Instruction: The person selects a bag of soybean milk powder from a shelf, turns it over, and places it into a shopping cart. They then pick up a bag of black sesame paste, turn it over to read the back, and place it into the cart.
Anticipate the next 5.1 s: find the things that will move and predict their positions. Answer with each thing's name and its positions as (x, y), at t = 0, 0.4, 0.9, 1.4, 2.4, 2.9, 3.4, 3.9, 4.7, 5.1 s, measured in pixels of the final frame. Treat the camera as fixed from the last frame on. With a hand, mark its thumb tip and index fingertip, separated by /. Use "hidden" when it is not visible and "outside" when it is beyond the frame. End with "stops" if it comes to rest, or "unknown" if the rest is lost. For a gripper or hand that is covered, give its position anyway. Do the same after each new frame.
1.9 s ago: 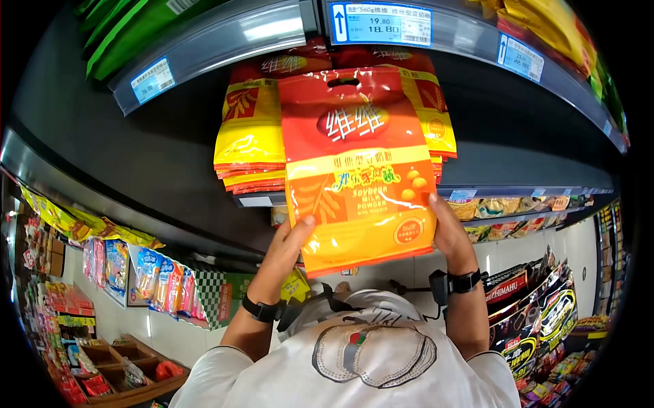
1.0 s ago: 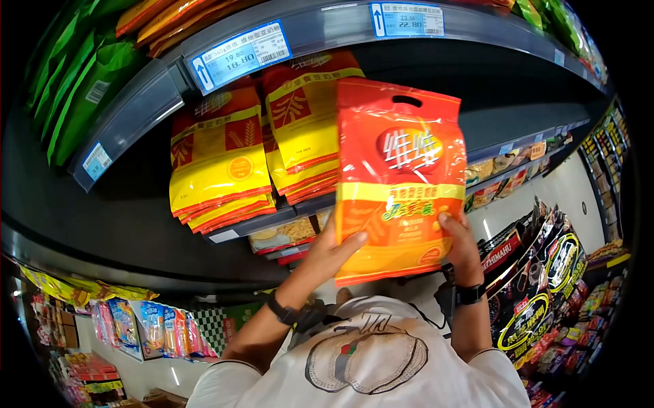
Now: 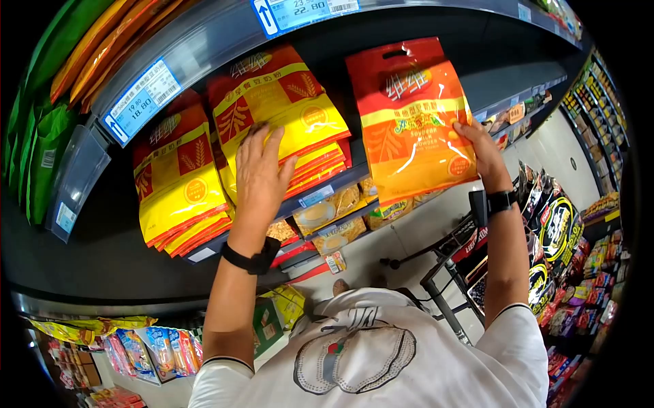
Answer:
orange and red soybean milk powder bag: (413, 120) (406, 106) stops
yellow and red soybean milk powder bag: (276, 107) (276, 107) (274, 107) (295, 147) (350, 193) (353, 199) (352, 204) (347, 213) (347, 216) (377, 219)
left hand: (291, 157)/(280, 130) (286, 160)/(288, 133) (288, 159)/(286, 153) (306, 220)/(307, 215) (304, 212)/(303, 194) (307, 218)/(304, 197) (305, 223)/(305, 206) (305, 231)/(304, 216) (306, 239)/(307, 226) (335, 242)/(336, 225)
right hand: (455, 123)/(448, 112) (435, 94)/(429, 94) (458, 105)/(457, 100) (372, 148)/(352, 153) (406, 197)/(398, 181) (409, 201)/(400, 188) (405, 199)/(395, 185) (402, 210)/(392, 197) (401, 218)/(392, 206) (430, 224)/(419, 205)

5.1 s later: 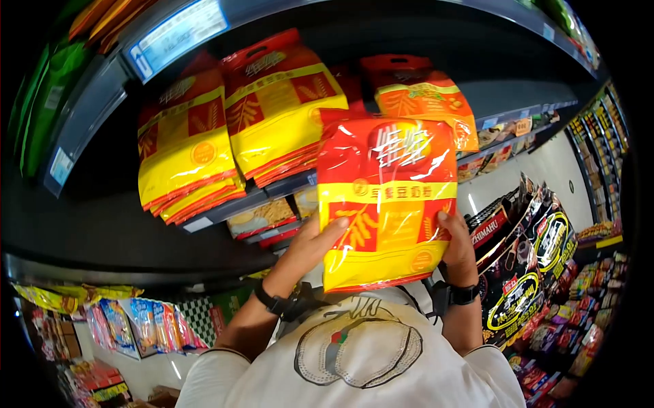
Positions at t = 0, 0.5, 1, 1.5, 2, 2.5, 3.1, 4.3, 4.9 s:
yellow and red soybean milk powder bag: (386, 204) (427, 209) (444, 157) (441, 139) (440, 145) (439, 146) stops
bunch of yellow and red soybean milk powder bags: (284, 105) (284, 105) (284, 105) (288, 96) (263, 73) (287, 96) (288, 97) (286, 73) (280, 103)
left hand: (346, 220)/(347, 203) (403, 228)/(401, 201) (403, 151)/(394, 134) (308, 132)/(311, 109) (255, 64)/(245, 59) (318, 140)/(314, 108) (307, 137)/(313, 114) (271, 82)/(266, 67) (206, 175)/(198, 136)
right hand: (441, 213)/(431, 194) (475, 223)/(467, 209) (497, 181)/(487, 168) (483, 150)/(478, 143) (485, 156)/(476, 152) (484, 158)/(475, 153) (483, 159)/(473, 157) (480, 160)/(470, 158) (477, 162)/(467, 160)

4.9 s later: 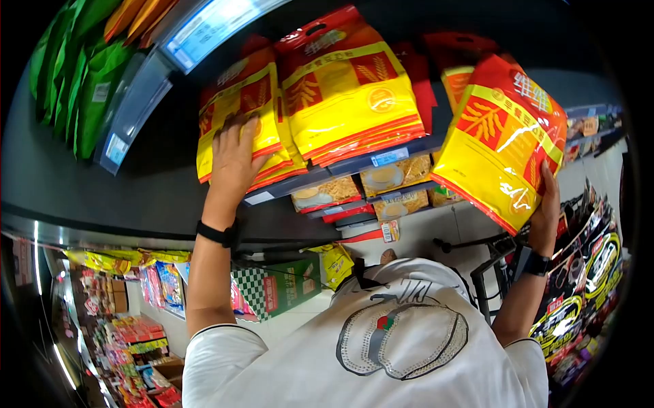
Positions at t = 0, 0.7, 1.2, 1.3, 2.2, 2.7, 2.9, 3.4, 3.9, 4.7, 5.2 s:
orange and red soybean milk powder bag: (458, 73) (458, 73) (458, 73) (458, 73) (458, 73) (458, 73) (458, 73) (458, 73) (458, 73) (458, 73) (497, 93)
yellow and red soybean milk powder bag: (503, 141) (504, 141) (505, 140) (506, 140) (505, 139) (506, 141) (502, 139) (503, 142) (474, 117) (346, 69) (343, 77)
bunch of yellow and red soybean milk powder bags: (237, 112) (217, 105) (216, 103) (209, 103) (228, 118) (237, 113) stops
left hand: (265, 153)/(256, 116) (202, 107)/(192, 98) (199, 100)/(199, 101) (191, 96)/(192, 97) (251, 128)/(247, 109) (298, 148)/(271, 112) (373, 142)/(357, 106) (488, 117)/(477, 112) (438, 108)/(434, 85) (362, 127)/(342, 89) (346, 154)/(339, 133)
right hand: (544, 162)/(535, 157) (545, 162)/(535, 156) (545, 162)/(535, 156) (544, 162)/(534, 157) (545, 162)/(534, 157) (544, 163)/(534, 156) (544, 163)/(533, 155) (545, 163)/(540, 153) (532, 132)/(525, 114) (494, 146)/(492, 142) (519, 118)/(510, 113)

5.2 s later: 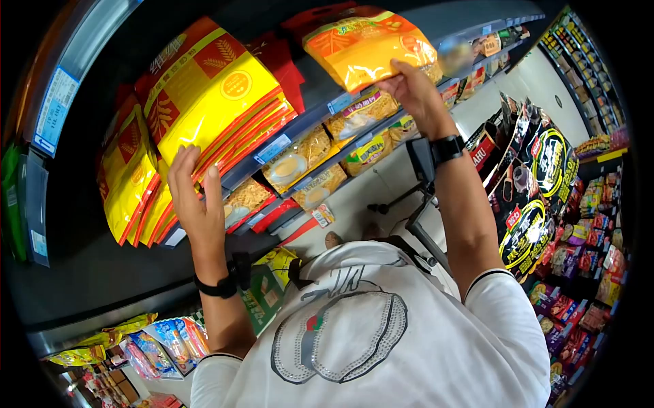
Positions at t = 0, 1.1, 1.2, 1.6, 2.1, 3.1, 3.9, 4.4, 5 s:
orange and red soybean milk powder bag: (366, 46) (369, 41) (371, 45) (370, 41) (370, 38) (366, 66) (361, 72) (362, 70) (360, 83)
left hand: (212, 168)/(198, 151) (307, 204)/(302, 193) (308, 204)/(301, 192) (305, 191)/(290, 176) (305, 185)/(289, 170) (316, 148)/(313, 147) (343, 107)/(334, 104) (341, 107)/(337, 105) (324, 104)/(327, 112)
right hand: (394, 59)/(383, 58) (400, 57)/(390, 62) (400, 57)/(388, 60) (399, 60)/(388, 62) (400, 59)/(389, 62) (393, 110)/(378, 111) (387, 132)/(377, 145) (428, 58)/(422, 64) (418, 82)/(407, 78)

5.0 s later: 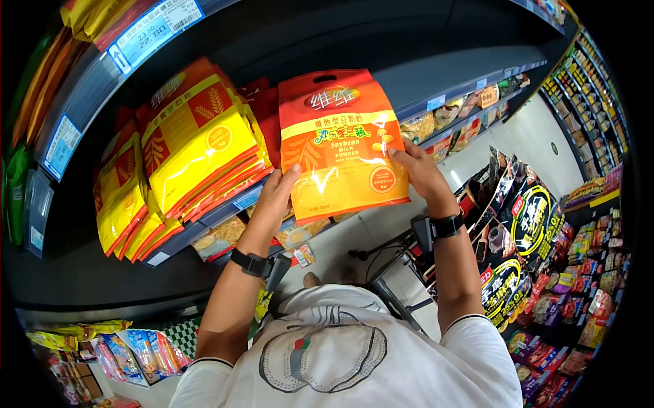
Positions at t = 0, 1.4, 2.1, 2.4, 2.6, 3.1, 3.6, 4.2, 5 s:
orange and red soybean milk powder bag: (341, 141) (234, 124) (186, 126) (180, 125) (177, 125) (175, 124) (176, 122) (178, 129) (178, 129)
left hand: (296, 166)/(302, 170) (178, 175)/(179, 149) (159, 177)/(118, 149) (191, 197)/(160, 161) (181, 181)/(159, 150) (173, 184)/(148, 153) (178, 194)/(164, 170) (164, 233)/(152, 214) (173, 222)/(172, 202)
right hand: (392, 147)/(384, 140) (284, 109)/(280, 85) (219, 89)/(230, 73) (223, 136)/(239, 94) (220, 143)/(228, 99) (219, 135)/(234, 100) (239, 127)/(243, 120) (227, 143)/(231, 127) (347, 258)/(344, 252)

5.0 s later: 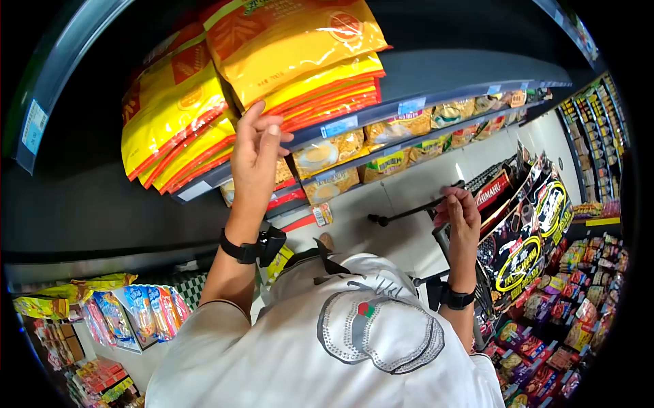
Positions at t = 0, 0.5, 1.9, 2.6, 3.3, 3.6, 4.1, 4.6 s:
shopping cart loaded with black packages: (506, 235) (506, 235) (518, 254) (528, 240) (536, 223) (533, 220) (522, 223) (525, 218)
left hand: (272, 126)/(268, 105) (336, 183)/(321, 150) (384, 247)/(374, 215) (485, 227)/(487, 205) (496, 216)/(496, 202) (493, 214)/(492, 200) (474, 213)/(480, 203) (498, 206)/(498, 194)
right hand: (454, 195)/(446, 192) (460, 242)/(461, 235) (451, 253)/(455, 249) (472, 232)/(476, 226) (494, 213)/(496, 210) (491, 213)/(492, 209) (495, 226)/(493, 220) (520, 231)/(518, 228)

